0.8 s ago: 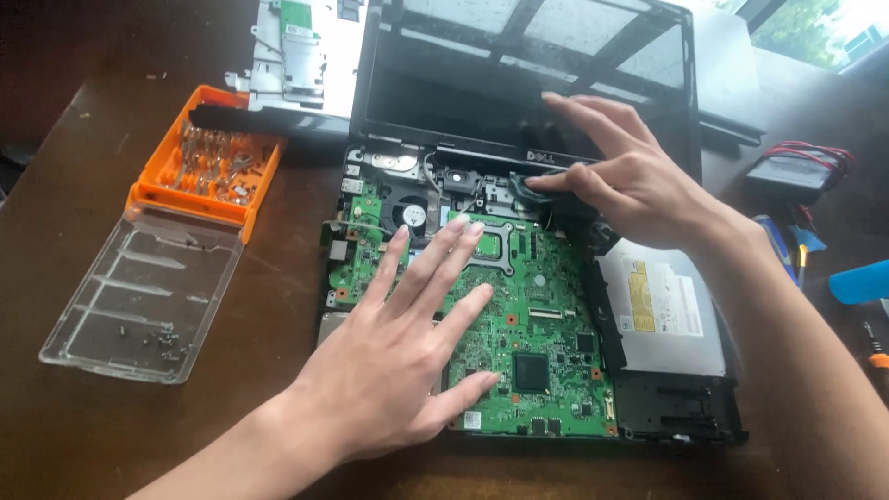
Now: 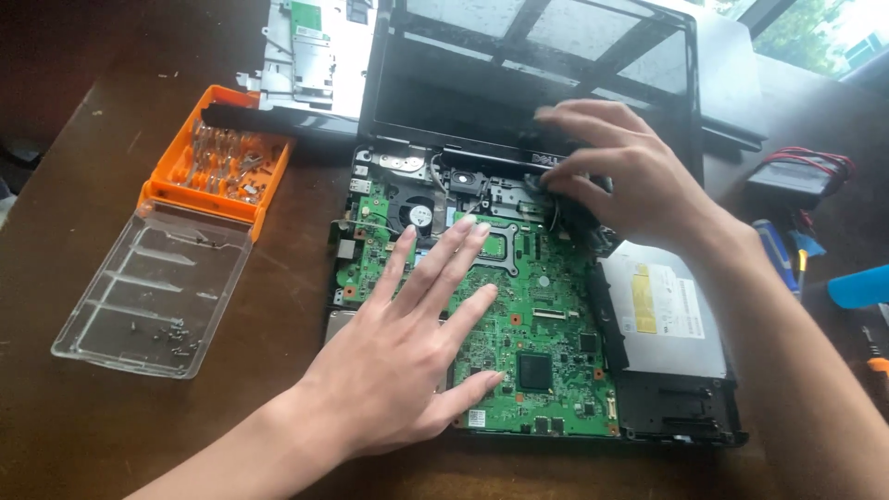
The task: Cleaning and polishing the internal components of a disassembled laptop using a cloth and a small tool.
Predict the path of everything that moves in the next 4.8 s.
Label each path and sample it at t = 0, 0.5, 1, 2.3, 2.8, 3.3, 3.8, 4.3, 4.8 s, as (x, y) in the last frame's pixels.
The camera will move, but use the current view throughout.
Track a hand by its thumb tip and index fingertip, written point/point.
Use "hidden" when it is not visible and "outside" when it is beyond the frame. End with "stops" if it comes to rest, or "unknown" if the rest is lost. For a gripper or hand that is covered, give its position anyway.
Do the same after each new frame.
dark cleaning cloth: (567, 206) (650, 158) (562, 179) (764, 126) (599, 214) (602, 192) (591, 179) (588, 150) (598, 176)
left hand: (505, 383)/(496, 285) (506, 384)/(496, 287) (509, 383)/(501, 286) (507, 383)/(499, 289) (520, 365)/(509, 261) (482, 333)/(502, 272) (474, 373)/(526, 317) (515, 349)/(475, 234) (517, 369)/(508, 270)
right hand: (553, 187)/(546, 185) (680, 97)/(696, 113) (597, 236)/(565, 187) (848, 79)/(818, 103) (561, 214)/(559, 186) (559, 191)/(557, 185) (552, 185)/(562, 195) (557, 187)/(593, 164) (575, 193)/(569, 156)

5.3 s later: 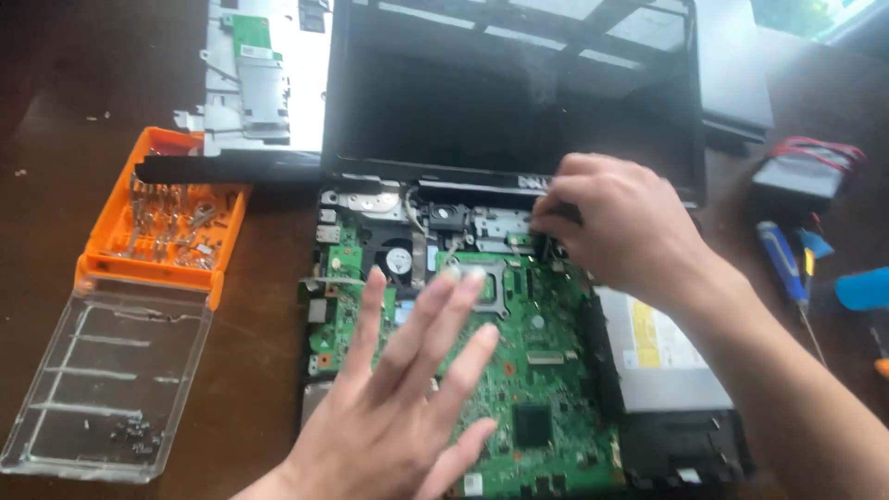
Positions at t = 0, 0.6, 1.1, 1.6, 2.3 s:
dark cleaning cloth: (558, 219) (616, 218) (526, 232) (667, 218) (768, 257)
left hand: (500, 431)/(492, 334) (497, 437)/(481, 338) (495, 437)/(472, 337) (497, 439)/(478, 341) (502, 435)/(479, 340)
right hand: (533, 218)/(538, 223) (557, 227)/(545, 211) (532, 246)/(506, 257) (661, 221)/(658, 215) (793, 237)/(797, 225)

